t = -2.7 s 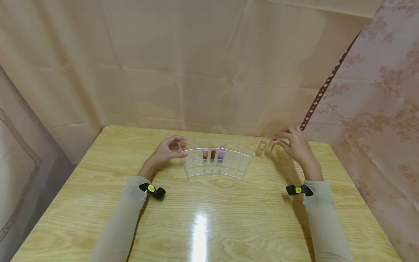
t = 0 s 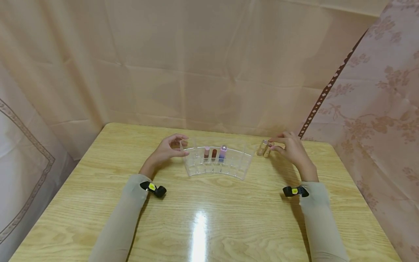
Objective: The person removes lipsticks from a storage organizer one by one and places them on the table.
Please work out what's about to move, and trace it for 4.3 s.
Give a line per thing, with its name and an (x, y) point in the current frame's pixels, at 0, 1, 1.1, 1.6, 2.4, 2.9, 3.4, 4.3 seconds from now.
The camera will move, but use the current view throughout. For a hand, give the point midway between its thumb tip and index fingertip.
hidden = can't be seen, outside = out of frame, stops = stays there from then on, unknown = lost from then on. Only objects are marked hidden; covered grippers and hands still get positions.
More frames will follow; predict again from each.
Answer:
right hand: (271, 145) (271, 145) (271, 145) (271, 144) (271, 140) (271, 136) (270, 133) (244, 136)

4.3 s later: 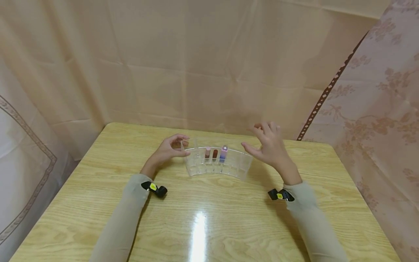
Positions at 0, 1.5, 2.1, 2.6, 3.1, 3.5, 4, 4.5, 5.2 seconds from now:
right hand: (245, 137) (226, 148) stops

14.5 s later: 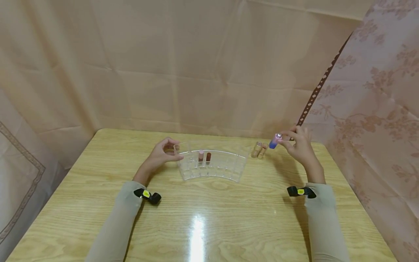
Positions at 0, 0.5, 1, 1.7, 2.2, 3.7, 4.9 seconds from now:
pink and blue lipstick: (275, 141) (274, 145) (273, 147) (273, 148) (271, 150) (268, 153) (268, 154)
right hand: (280, 139) (278, 142) (276, 144) (276, 145) (276, 148) (272, 151) (272, 152)

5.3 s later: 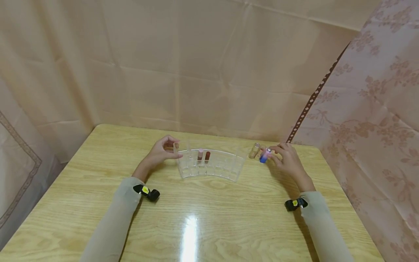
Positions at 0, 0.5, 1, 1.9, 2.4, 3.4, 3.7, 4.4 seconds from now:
right hand: (269, 153) (269, 153) (270, 152) (269, 152) (270, 151) (271, 142) (264, 138) (233, 144)

